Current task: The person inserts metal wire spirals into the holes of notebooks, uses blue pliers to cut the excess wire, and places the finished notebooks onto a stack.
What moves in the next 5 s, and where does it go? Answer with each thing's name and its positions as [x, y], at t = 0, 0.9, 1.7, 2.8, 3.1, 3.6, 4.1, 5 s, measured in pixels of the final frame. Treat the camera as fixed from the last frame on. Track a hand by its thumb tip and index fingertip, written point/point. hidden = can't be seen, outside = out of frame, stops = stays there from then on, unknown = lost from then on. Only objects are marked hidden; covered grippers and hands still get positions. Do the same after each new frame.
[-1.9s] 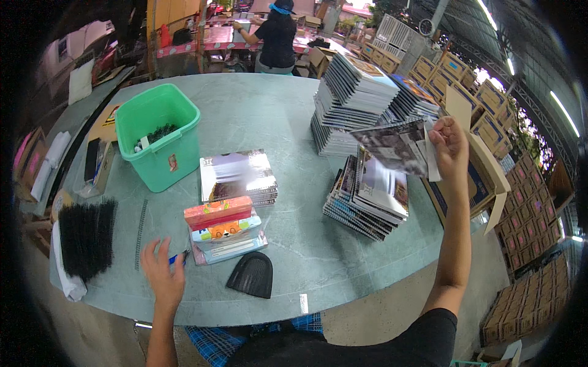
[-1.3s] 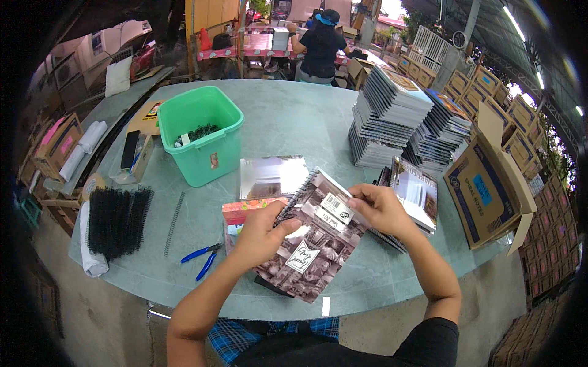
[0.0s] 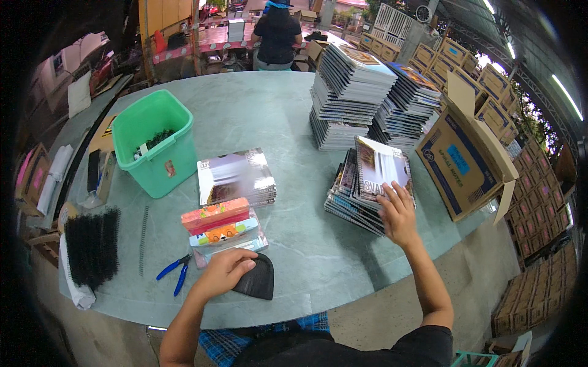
small bundle of unbound notebooks: hidden hidden [234, 177] [236, 162] [238, 162] [185, 190] [208, 188] [215, 191]
stack of unbound notebooks: [236, 179] [236, 179] [237, 182] [240, 167] [243, 167] [216, 173] stops
left hand: [248, 259]/[250, 253] [175, 239]/[177, 237] [206, 215]/[204, 203] [186, 250]/[189, 246] [181, 261]/[184, 256] [203, 200]/[190, 177] [201, 231]/[191, 219] [202, 217]/[188, 199]
right hand: [383, 209]/[379, 197] [404, 170]/[406, 161] [262, 208]/[267, 178] [227, 195]/[211, 186] [230, 189]/[214, 183] [221, 186]/[205, 164] [263, 210]/[262, 200] [266, 190]/[265, 182]

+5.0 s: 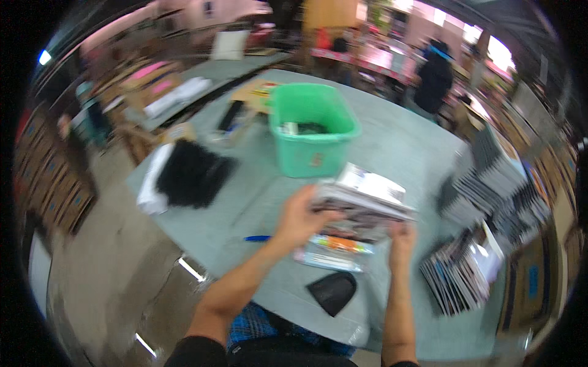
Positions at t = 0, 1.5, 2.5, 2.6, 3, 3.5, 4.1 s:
black wire spiral: [250, 204] [250, 204] [250, 198] [249, 191] [262, 211] [290, 201] [285, 207]
punched notebook with photo cover: [358, 220] [353, 233] [344, 214] [344, 214] [336, 224] [333, 224] [325, 215]
small bundle of unbound notebooks: [362, 204] [358, 220] [356, 205] [356, 205] [361, 224] [360, 222] [354, 212]
left hand: [342, 219]/[336, 197] [331, 216]/[329, 211] [243, 217]/[235, 215] [244, 211]/[236, 209] [275, 176]/[276, 175] [293, 201]/[296, 204] [288, 217]/[290, 209]
right hand: [392, 225]/[394, 218] [387, 233]/[398, 221] [386, 202]/[398, 190] [351, 199]/[365, 180] [326, 226]/[328, 209] [326, 226]/[318, 212] [308, 198]/[324, 200]

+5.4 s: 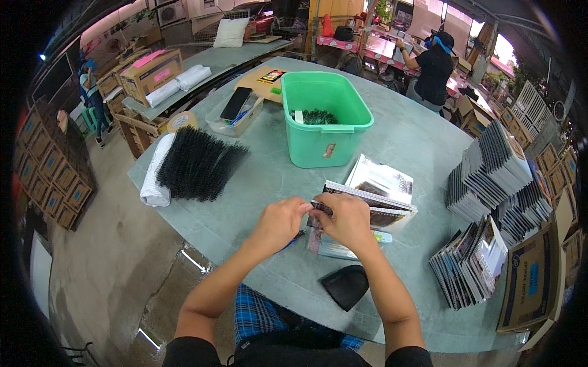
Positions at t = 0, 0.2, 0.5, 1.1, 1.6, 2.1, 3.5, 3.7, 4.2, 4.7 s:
black rubber pad: [345, 286] [345, 286] [345, 286] [345, 286] [353, 292] [320, 229] [324, 218] [322, 233] [336, 240] [351, 238]
black wire spiral: [307, 206] [309, 205] [308, 205] [271, 202] [264, 228] [253, 209] [273, 183] [306, 187] [341, 197] [358, 202]
punched notebook with photo cover: [334, 217] [335, 218] [335, 218] [327, 216] [324, 223] [350, 218] [358, 218] [354, 217] [348, 212] [351, 212]
left hand: [309, 207]/[304, 207] [309, 205]/[304, 211] [309, 203]/[303, 204] [298, 203]/[296, 197] [358, 284]/[362, 267] [306, 217]/[310, 201] [317, 208]/[322, 195] [317, 209]/[324, 195] [333, 215]/[336, 205] [347, 216]/[355, 203]
right hand: [318, 212]/[322, 203] [320, 210]/[321, 203] [321, 211]/[318, 200] [316, 208]/[321, 199] [329, 209]/[329, 200] [359, 215]/[366, 215] [381, 222]/[382, 218] [380, 217]/[379, 213] stops

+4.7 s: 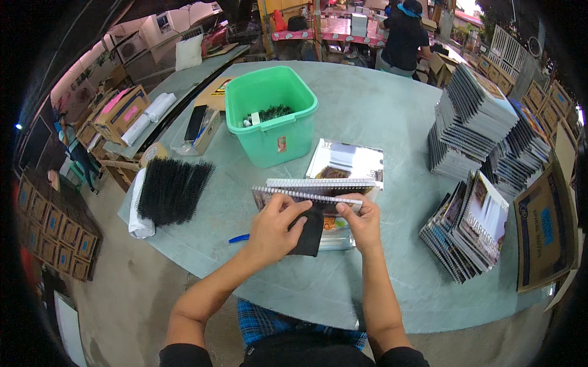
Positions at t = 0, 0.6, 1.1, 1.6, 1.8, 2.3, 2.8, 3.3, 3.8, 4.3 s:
blue-handled pliers: [241, 239] [241, 239] [241, 239] [241, 239] [241, 239] [252, 244] [223, 227] [211, 236] [208, 242] [242, 224]
black rubber pad: [307, 233] [324, 197] [323, 277] stops
black wire spiral: [299, 195] [248, 200] [283, 211] [291, 203] [291, 201] [274, 214] [259, 192] [262, 197] [290, 197] hidden
punched notebook with photo cover: [311, 204] [350, 204] [313, 217] [292, 213] [291, 212] [288, 218] [276, 211] [278, 214] [298, 210] [294, 228]
left hand: [296, 212]/[298, 196] [326, 208]/[330, 193] [332, 217]/[331, 205] [354, 219]/[354, 209] [355, 217]/[357, 207] [254, 257]/[257, 237] [254, 233]/[260, 222] [254, 229]/[262, 224] [253, 241]/[256, 234] [250, 229]/[241, 214]
right hand: [337, 205]/[337, 200] [361, 194]/[340, 201] [335, 215]/[334, 207] [340, 217]/[335, 211] [340, 218]/[337, 214] [304, 225]/[305, 209] [264, 198]/[251, 186] [266, 201]/[264, 189] [256, 150]/[259, 135] [311, 244]/[296, 227]

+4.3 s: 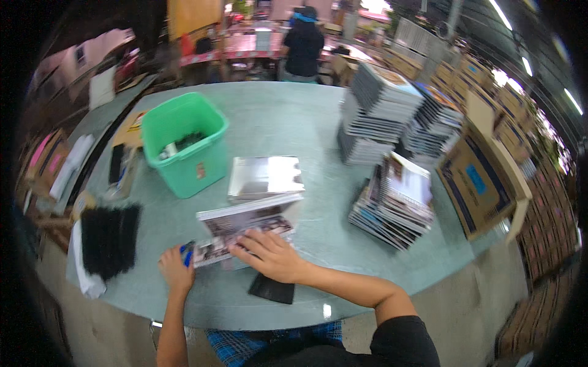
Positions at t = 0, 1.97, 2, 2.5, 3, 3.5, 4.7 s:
blue-handled pliers: [187, 253] [169, 264] stops
black wire spiral: hidden [155, 226] [154, 223] [142, 207] [167, 265] [195, 231] [164, 246]
punched notebook with photo cover: [234, 246] [403, 191] stops
punched notebook with photo cover: hidden [258, 225] [258, 225] [258, 225] [258, 236] [241, 226] [228, 232]
left hand: [192, 260]/[180, 247] [156, 239]/[150, 241] [158, 240]/[152, 243] [124, 225]/[125, 226] [168, 239]/[170, 230] [196, 237]/[199, 233] [170, 287]/[169, 257]
right hand: [255, 257]/[238, 244] [254, 222]/[249, 203] [271, 213]/[272, 195] [294, 204]/[309, 183] [242, 255]/[228, 248] [211, 226]/[226, 216] [186, 310]/[168, 280]

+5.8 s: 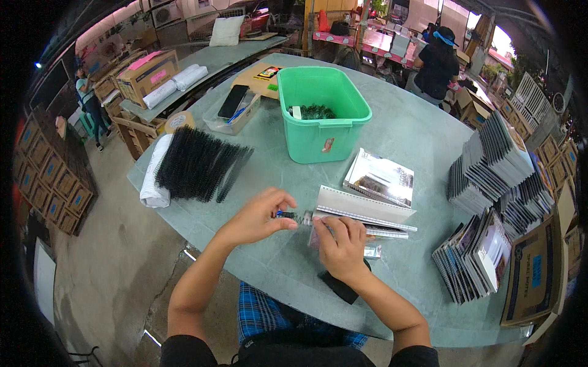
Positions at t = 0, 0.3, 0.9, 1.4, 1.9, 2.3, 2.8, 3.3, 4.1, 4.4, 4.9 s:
black rubber pad: [342, 285] [342, 285] [342, 285] [301, 202] [304, 197] [331, 246] [345, 249] [365, 250] [390, 217] [387, 219] [360, 294]
black wire spiral: [290, 217] [288, 219] [280, 196] [286, 196] [292, 196] [296, 196] [337, 194] [353, 197] [306, 199] [308, 196] [347, 210]
punched notebook with photo cover: [356, 229] [357, 228] [334, 209] [346, 212] [342, 215] [348, 215] [351, 208] [366, 209] [391, 219] [397, 222] [359, 216]
left hand: [291, 222]/[290, 214] [291, 227]/[291, 219] [329, 244]/[327, 231] [297, 213]/[302, 197] [293, 201]/[293, 187] [321, 230]/[329, 218] [338, 219]/[347, 208] [356, 220]/[361, 209] [367, 207]/[374, 193] [371, 218]/[380, 206] [373, 255]/[378, 242]
right hand: [328, 236]/[321, 223] [324, 239]/[319, 225] [317, 202]/[320, 194] [360, 211]/[364, 210] [352, 214]/[356, 215] [362, 216]/[366, 212] [380, 219]/[379, 213] [384, 216]/[378, 211] [397, 214]/[378, 210] [403, 214]/[375, 212] [381, 225]/[377, 217]

